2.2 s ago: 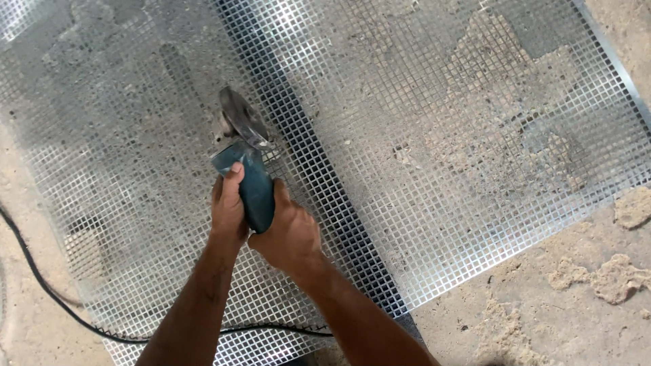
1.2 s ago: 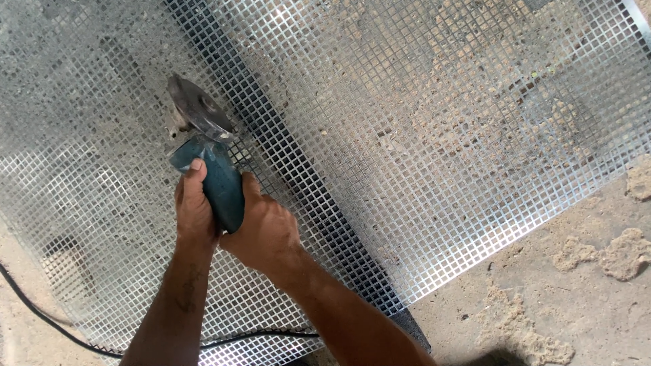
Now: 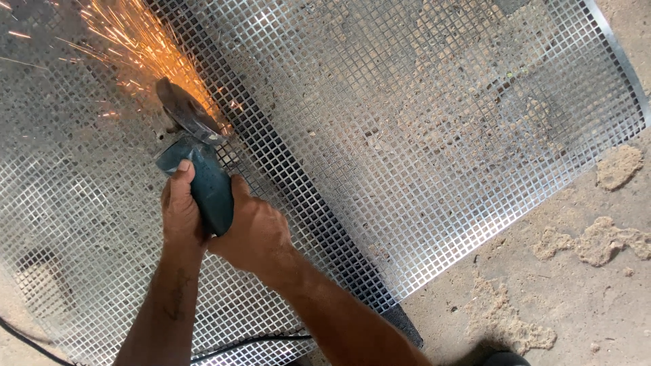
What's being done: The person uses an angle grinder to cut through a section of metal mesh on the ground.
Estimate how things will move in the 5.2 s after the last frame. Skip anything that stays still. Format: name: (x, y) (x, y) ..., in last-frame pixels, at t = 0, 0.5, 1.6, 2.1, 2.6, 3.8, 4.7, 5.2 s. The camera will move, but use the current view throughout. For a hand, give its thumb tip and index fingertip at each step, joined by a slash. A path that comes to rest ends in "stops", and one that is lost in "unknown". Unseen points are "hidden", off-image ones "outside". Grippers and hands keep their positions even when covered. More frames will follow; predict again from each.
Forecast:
teal angle grinder: (195, 157) (196, 162) (211, 183) (225, 195) (232, 202) (250, 219) (237, 241) (240, 218)
left hand: (188, 159)/(203, 164) (192, 158)/(202, 172) (218, 169)/(225, 185) (224, 188)/(230, 193) (232, 195)/(236, 197) (252, 208)/(253, 209) (232, 243)/(229, 229) (234, 220)/(232, 206)
right hand: (205, 236)/(236, 174) (203, 243)/(237, 179) (221, 267)/(247, 197) (233, 283)/(259, 213) (241, 291)/(262, 218) (263, 310)/(281, 235) (261, 322)/(275, 251) (260, 300)/(278, 234)

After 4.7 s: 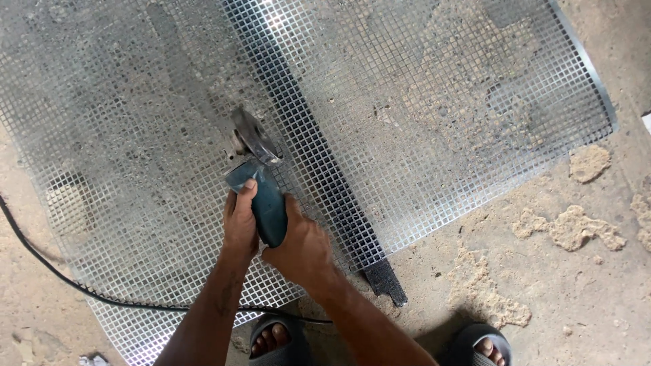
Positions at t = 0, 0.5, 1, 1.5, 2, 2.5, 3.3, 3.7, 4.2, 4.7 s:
teal angle grinder: (255, 179) (259, 164) (261, 157) (262, 154) (262, 154) (270, 168) (280, 179) (284, 190) (287, 198) (273, 204)
left hand: (253, 174)/(246, 176) (253, 165)/(251, 160) (257, 159)/(259, 156) (257, 154)/(257, 156) (259, 152)/(258, 164) (270, 167)/(270, 174) (284, 176)/(279, 186) (289, 183)/(282, 186) (290, 195)/(286, 199) (270, 206)/(266, 196)
right hand: (266, 250)/(286, 194) (268, 231)/(290, 181) (268, 224)/(291, 174) (262, 220)/(288, 172) (258, 220)/(289, 174) (266, 236)/(294, 187) (276, 250)/(304, 199) (279, 260)/(309, 209) (283, 271)/(312, 218) (281, 276)/(304, 219)

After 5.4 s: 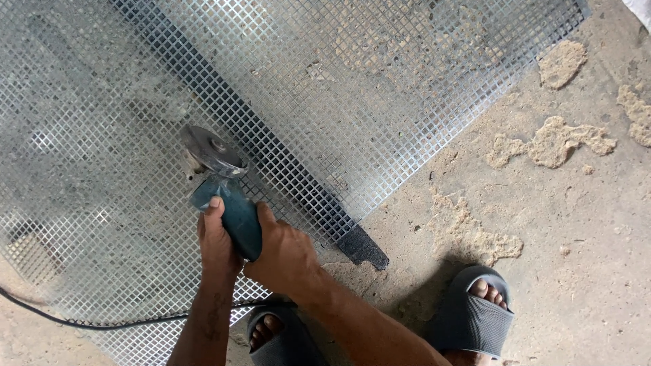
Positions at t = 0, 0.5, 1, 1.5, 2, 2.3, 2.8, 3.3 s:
teal angle grinder: (225, 193) (226, 194) (223, 190) (232, 198) (240, 205) (245, 211) (257, 226) (273, 243)
left hand: (218, 201)/(223, 194) (219, 197)/(225, 193) (219, 191)/(224, 188) (227, 200)/(229, 198) (237, 206)/(237, 208) (243, 211)/(241, 208) (253, 226)/(253, 223) (265, 247)/(265, 235)
right hand: (247, 264)/(259, 203) (248, 263)/(260, 203) (237, 264)/(258, 201) (246, 271)/(266, 210) (257, 282)/(273, 217) (264, 286)/(278, 221) (268, 302)/(285, 233) (281, 317)/(299, 253)

